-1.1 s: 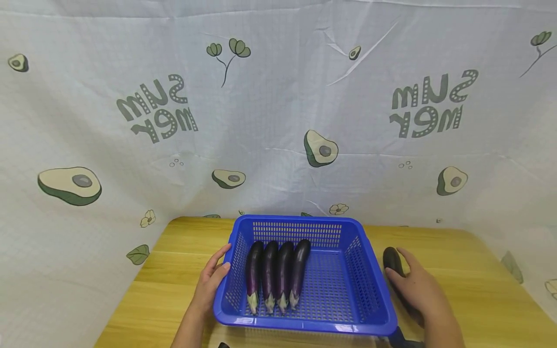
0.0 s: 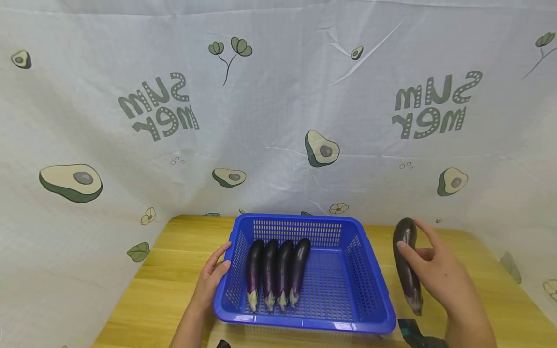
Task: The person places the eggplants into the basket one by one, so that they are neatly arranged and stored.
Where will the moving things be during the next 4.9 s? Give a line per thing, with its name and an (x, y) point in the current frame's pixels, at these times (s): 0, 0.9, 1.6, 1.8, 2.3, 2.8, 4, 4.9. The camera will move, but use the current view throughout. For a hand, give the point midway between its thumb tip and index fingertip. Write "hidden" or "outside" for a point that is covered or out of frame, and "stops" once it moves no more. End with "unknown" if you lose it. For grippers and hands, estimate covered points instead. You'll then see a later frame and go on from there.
slender dark purple eggplant: (406, 264) (324, 252) (313, 269) (311, 271) (317, 277) stops
right hand: (420, 230) (329, 228) (319, 246) (318, 248) (319, 253) (321, 253) (380, 225) (394, 272)

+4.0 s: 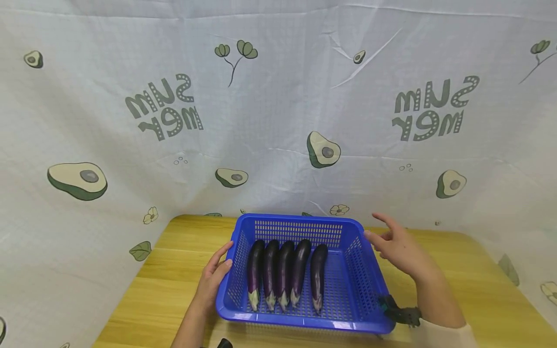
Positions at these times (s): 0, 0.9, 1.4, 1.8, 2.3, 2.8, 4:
thick purple eggplant with green stem: hidden hidden hidden hidden (387, 272) (410, 274) hidden
right hand: (380, 225) (394, 272) (381, 264) (381, 265) (401, 263) (427, 249) unknown

